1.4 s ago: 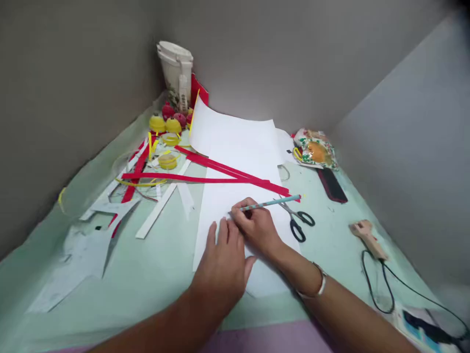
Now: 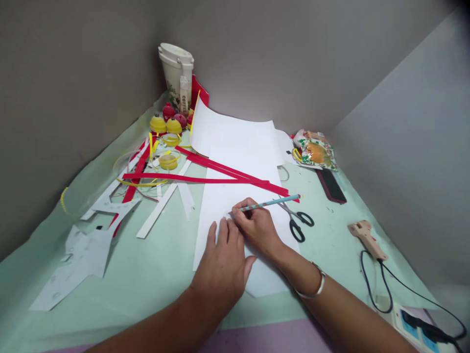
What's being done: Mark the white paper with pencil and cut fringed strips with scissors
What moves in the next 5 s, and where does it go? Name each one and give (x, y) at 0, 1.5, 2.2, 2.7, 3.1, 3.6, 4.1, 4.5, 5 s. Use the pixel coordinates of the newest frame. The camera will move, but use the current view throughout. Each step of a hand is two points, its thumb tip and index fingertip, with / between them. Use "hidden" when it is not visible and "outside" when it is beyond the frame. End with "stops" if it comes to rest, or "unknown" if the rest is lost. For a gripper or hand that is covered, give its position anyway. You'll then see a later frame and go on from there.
light blue pencil: (264, 204) (271, 212) (271, 213) stops
left hand: (252, 254)/(238, 224) (250, 246)/(246, 227) (251, 246)/(245, 229) (251, 246)/(245, 233) stops
right hand: (237, 211)/(234, 215) (245, 209)/(244, 216) stops

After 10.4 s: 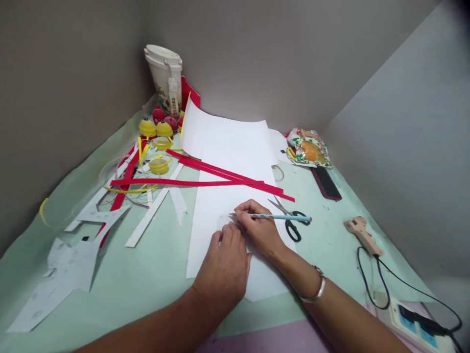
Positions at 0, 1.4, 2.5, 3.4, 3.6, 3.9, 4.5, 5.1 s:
light blue pencil: (269, 217) (265, 215) (265, 216) (268, 215) (267, 215) (265, 216) (265, 216) (283, 209)
right hand: (239, 212)/(238, 215) (237, 214)/(234, 219) (237, 214)/(235, 219) (239, 214)/(236, 218) (238, 214)/(236, 219) (237, 214)/(236, 219) (239, 213)/(237, 218) (255, 203)/(253, 203)

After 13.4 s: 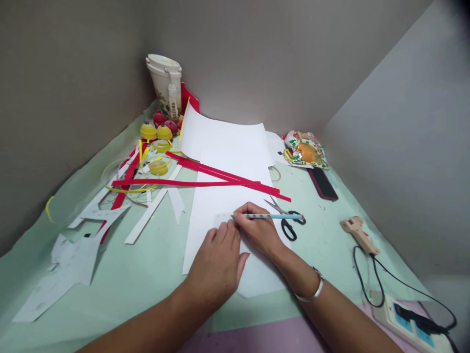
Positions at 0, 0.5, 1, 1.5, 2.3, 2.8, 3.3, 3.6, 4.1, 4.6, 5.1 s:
light blue pencil: (267, 216) (268, 216) (268, 215) (267, 216) (267, 215) (266, 216) (267, 215) (266, 216) (267, 216) (279, 207) (275, 208)
right hand: (239, 216)/(236, 219) (239, 216)/(236, 219) (239, 215)/(236, 218) (239, 215)/(236, 218) (238, 215)/(236, 218) (239, 214)/(236, 217) (238, 215)/(236, 218) (239, 214)/(236, 217) (239, 215)/(236, 217) (249, 201)/(247, 208) (246, 205)/(246, 216)

